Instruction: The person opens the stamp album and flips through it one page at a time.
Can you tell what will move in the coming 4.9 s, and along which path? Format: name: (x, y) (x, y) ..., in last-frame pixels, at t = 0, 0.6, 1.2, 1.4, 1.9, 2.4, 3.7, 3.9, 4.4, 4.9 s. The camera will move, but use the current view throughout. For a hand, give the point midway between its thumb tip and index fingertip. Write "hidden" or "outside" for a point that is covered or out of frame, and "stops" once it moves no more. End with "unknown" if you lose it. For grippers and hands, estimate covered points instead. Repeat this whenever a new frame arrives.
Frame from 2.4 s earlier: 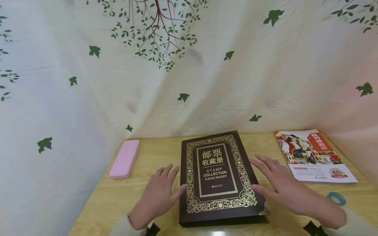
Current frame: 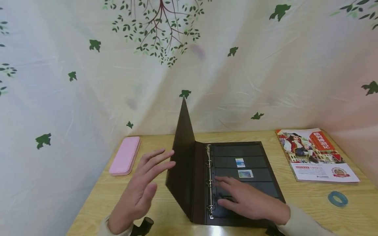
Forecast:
dark brown stamp album: (216, 180) (207, 181) (212, 179) stops
left hand: (166, 171) (125, 175) (142, 188) (148, 192) (152, 196) (154, 197) stops
right hand: (214, 191) (236, 207) (245, 204) (246, 203) (250, 198) (278, 185) (273, 189) (274, 187) (277, 177) (279, 176)

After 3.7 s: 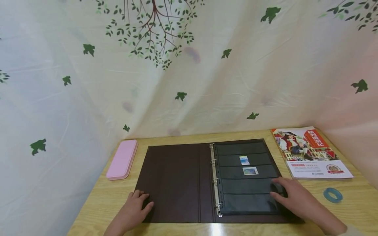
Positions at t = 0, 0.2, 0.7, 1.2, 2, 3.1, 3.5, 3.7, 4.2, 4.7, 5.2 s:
left hand: (152, 200) (152, 200) (152, 201) (152, 200) (152, 200) (151, 201) (152, 200) (152, 200) (152, 200) (152, 192) (161, 178)
right hand: (270, 188) (271, 186) (273, 175) (275, 174) (266, 154) (242, 150) (231, 151) (226, 154) (214, 166) (212, 183) (208, 190)

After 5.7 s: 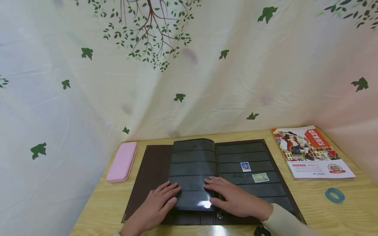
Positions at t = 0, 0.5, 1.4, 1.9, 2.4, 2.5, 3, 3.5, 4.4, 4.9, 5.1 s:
right hand: (208, 192) (216, 179) (215, 183) (215, 182) (210, 184) (210, 184) (211, 185) (212, 181) (255, 178) (267, 182) (269, 182)

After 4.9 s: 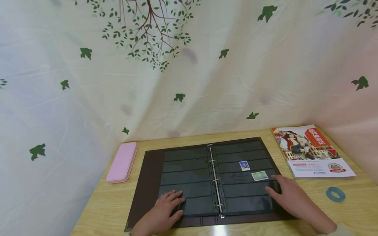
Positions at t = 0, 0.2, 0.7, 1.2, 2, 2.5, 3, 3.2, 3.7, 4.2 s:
right hand: (268, 182) (269, 181) (267, 174) (268, 171) (260, 169) (252, 162) (239, 159) (234, 160) (227, 164) (217, 178)

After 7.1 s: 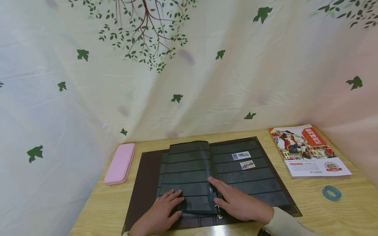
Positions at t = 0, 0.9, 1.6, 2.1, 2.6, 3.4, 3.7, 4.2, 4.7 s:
right hand: (212, 188) (206, 163) (209, 163) (250, 169) (268, 184) (268, 179) (270, 175) (274, 176) (268, 168)

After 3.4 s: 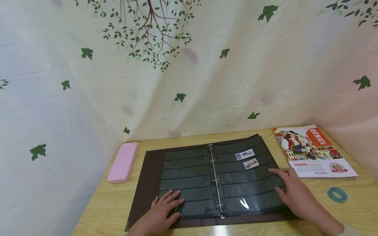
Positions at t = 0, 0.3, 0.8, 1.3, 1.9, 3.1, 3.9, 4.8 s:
right hand: (272, 179) (273, 175) (278, 176) (272, 168) (262, 159) (221, 168) (209, 186) (208, 187)

